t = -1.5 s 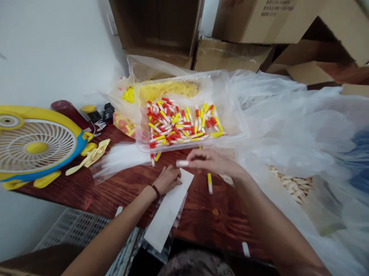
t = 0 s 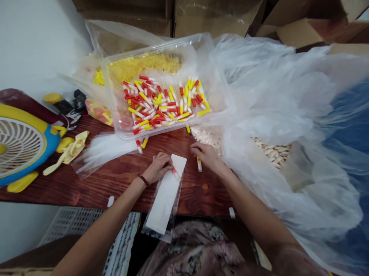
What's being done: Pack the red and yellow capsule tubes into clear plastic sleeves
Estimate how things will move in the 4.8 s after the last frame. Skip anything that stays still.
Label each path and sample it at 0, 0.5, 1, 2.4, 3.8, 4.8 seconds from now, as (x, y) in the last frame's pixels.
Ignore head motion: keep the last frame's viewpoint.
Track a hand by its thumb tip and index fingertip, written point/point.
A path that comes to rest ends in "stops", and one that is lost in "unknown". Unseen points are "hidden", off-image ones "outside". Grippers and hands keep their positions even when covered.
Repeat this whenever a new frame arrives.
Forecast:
clear plastic sleeve: (165, 200) (172, 200) (172, 202) (173, 203) (175, 203) (177, 201)
white paper strip: (167, 193) (172, 193) (172, 194) (173, 194) stops
red-capped white tube: (175, 172) (174, 175) (175, 176) (173, 178) (173, 187) (174, 187)
yellow-capped white tube: (199, 163) (181, 150) (176, 167) (172, 174) (171, 182) (173, 182)
red-capped white tube: (139, 146) (139, 146) (139, 146) (171, 148) (175, 176) (175, 177)
yellow-capped white tube: (146, 141) (146, 141) (146, 141) (146, 141) (146, 141) (175, 165)
right hand: (190, 151)/(188, 151) (181, 147)/(181, 144) (176, 164)/(172, 159) (170, 149)/(165, 140) (171, 156)/(170, 158) (171, 162)/(171, 160)

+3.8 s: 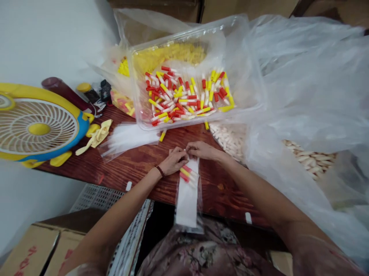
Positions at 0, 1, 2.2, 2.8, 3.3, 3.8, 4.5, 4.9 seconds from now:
yellow-capped white tube: (164, 134) (190, 159) (190, 170) stops
red-capped white tube: hidden hidden hidden (198, 150) (194, 163) (191, 166) stops
right hand: (187, 151)/(186, 152) (187, 156)/(187, 154) (196, 100)/(194, 102) (201, 138)/(197, 138) (189, 155)/(187, 154) (202, 133)/(199, 132) (203, 126)/(204, 125) (202, 126)/(197, 121)

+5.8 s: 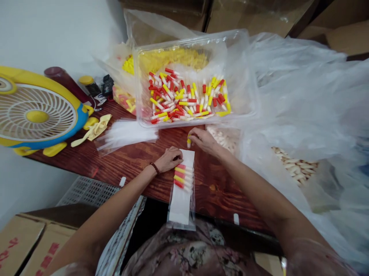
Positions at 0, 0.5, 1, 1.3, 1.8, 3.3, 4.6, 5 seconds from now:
red-capped white tube: (183, 186) (183, 191) (182, 193) (182, 192) (182, 195) (180, 201) stops
yellow-capped white tube: (183, 181) (183, 186) (182, 189) (182, 187) (182, 189) (181, 195) stops
red-capped white tube: (183, 176) (183, 181) (183, 183) (183, 183) (183, 184) (182, 190) stops
yellow-capped white tube: (184, 171) (184, 176) (184, 178) (184, 177) (183, 179) (182, 184) stops
red-capped white tube: (185, 167) (185, 171) (184, 173) (184, 173) (184, 174) (183, 179) stops
yellow-capped white tube: (189, 143) (185, 158) (189, 165) (187, 167) (185, 169) (184, 175) stops
right hand: (190, 136)/(189, 137) (182, 150)/(184, 151) (184, 157)/(184, 158) (186, 158)/(185, 158) (182, 112)/(182, 113) (186, 160)/(185, 159) (179, 112)/(176, 113) (174, 117)/(173, 116)

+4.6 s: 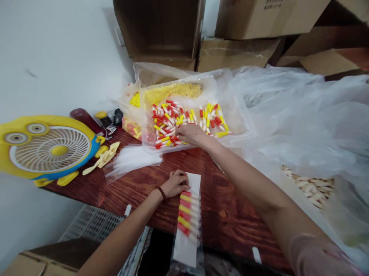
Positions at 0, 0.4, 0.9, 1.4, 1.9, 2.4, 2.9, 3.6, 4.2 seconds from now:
clear plastic sleeve: (189, 228) (188, 225) (188, 226) (188, 225) (191, 205) stops
white paper strip: (189, 219) (188, 216) (188, 216) (188, 216) (190, 199) stops
red-capped white tube: (188, 232) (188, 233) (187, 233) (187, 238) (189, 218) (188, 228) stops
yellow-capped white tube: (189, 225) (188, 225) (188, 225) (187, 231) (190, 212) (190, 221) stops
red-capped white tube: (189, 219) (189, 217) (189, 218) (188, 223) (190, 206) (190, 214) stops
yellow-capped white tube: (190, 212) (189, 211) (189, 211) (188, 216) (191, 200) (191, 209) stops
red-capped white tube: (190, 205) (190, 205) (189, 206) (189, 210) (191, 195) (191, 202) stops
yellow-capped white tube: (190, 200) (190, 199) (189, 199) (189, 204) (191, 190) (190, 197) stops
red-capped white tube: (191, 195) (190, 195) (190, 194) (190, 199) (191, 185) (191, 191) stops
red-capped white tube: hidden (177, 143) (191, 184) (190, 185) (191, 175) (191, 179) stops
left hand: (189, 187)/(187, 187) (188, 183)/(187, 185) (188, 183)/(186, 184) (189, 182)/(186, 184) (190, 170)/(187, 171) stops
right hand: (180, 136)/(177, 137) (175, 143)/(174, 141) (190, 173)/(191, 173) (191, 176)/(192, 176) (190, 167)/(190, 166) (192, 170)/(190, 172) stops

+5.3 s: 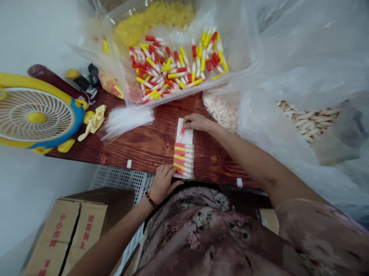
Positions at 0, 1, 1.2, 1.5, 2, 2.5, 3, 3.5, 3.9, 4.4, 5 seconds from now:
red-capped white tube: (183, 163) (183, 156) (184, 156) (184, 157) (185, 158) (185, 158) (184, 160) (184, 159) (184, 162) stops
yellow-capped white tube: (183, 159) (184, 151) (184, 151) (185, 151) (184, 152) (185, 153) (185, 153) (185, 154) (185, 156) stops
red-capped white tube: (183, 154) (184, 147) (185, 147) (185, 147) (185, 148) (185, 148) (185, 148) (185, 149) (185, 150) (186, 152) (186, 153)
red-capped white tube: (182, 134) (186, 126) (185, 126) (185, 127) (185, 127) (185, 127) (185, 127) (185, 127) (183, 128) stops
left hand: (180, 178)/(179, 169) (181, 168)/(178, 161) (183, 169)/(176, 163) (184, 170)/(179, 159) (187, 163)/(180, 158) (187, 160)/(180, 155) (187, 158)/(183, 149) (186, 156)/(181, 151) (188, 156)/(184, 146) (190, 155)/(183, 151) (191, 153)/(184, 146)
right hand: (184, 127)/(184, 127) (188, 120)/(189, 121) (189, 121)/(189, 122) (189, 121)/(190, 122) (189, 120)/(189, 121) (189, 120)/(189, 121) (190, 120)/(190, 121) (190, 120)/(190, 121) (188, 120)/(190, 120) stops

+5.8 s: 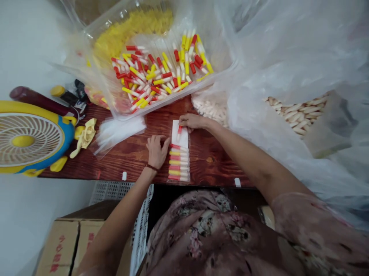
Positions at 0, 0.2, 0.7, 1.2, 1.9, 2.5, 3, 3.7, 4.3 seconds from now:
clear plastic sleeve: (179, 157) (180, 157) (174, 158) (173, 157) (169, 158) (169, 162) (162, 165) (136, 175) (168, 170)
white paper strip: (179, 150) (180, 150) (174, 152) (173, 150) (170, 148) (172, 147) (169, 145) (178, 121) (166, 130)
red-capped white tube: (179, 178) (179, 178) (168, 180) (168, 179) (165, 177) (165, 179) (159, 181) (135, 197) (169, 192)
yellow-capped white tube: (179, 173) (179, 173) (169, 176) (168, 174) (166, 173) (166, 174) (160, 175) (135, 192) (169, 186)
red-capped white tube: (179, 168) (179, 168) (170, 170) (170, 169) (167, 168) (168, 169) (162, 170) (135, 185) (168, 181)
yellow-capped white tube: (179, 163) (179, 164) (171, 166) (171, 165) (167, 163) (169, 165) (162, 165) (135, 180) (168, 176)
red-capped white tube: (179, 158) (180, 158) (173, 161) (173, 160) (169, 158) (171, 160) (164, 160) (135, 175) (168, 170)
yellow-capped white tube: (179, 154) (179, 154) (174, 157) (174, 156) (170, 154) (172, 155) (166, 156) (135, 170) (168, 166)
red-capped white tube: (180, 148) (180, 148) (175, 153) (176, 151) (172, 150) (173, 151) (167, 151) (136, 165) (168, 160)
red-capped white tube: (179, 133) (179, 135) (176, 140) (177, 140) (186, 114) hidden hidden hidden hidden
left hand: (170, 140)/(168, 140) (171, 135)/(170, 139) (170, 135)/(169, 138) (170, 134)/(169, 137) (166, 143)/(162, 144) (171, 147)/(169, 150) (166, 149)/(163, 150) (134, 162)/(131, 165) (162, 156)/(164, 158)
right hand: (179, 125)/(181, 127) (178, 126)/(180, 128) (178, 132)/(180, 133) (178, 132)/(181, 134) (192, 113)/(195, 112) (180, 131)/(181, 129) (181, 128)/(185, 129) (196, 115)/(198, 116) (170, 153)/(174, 157)

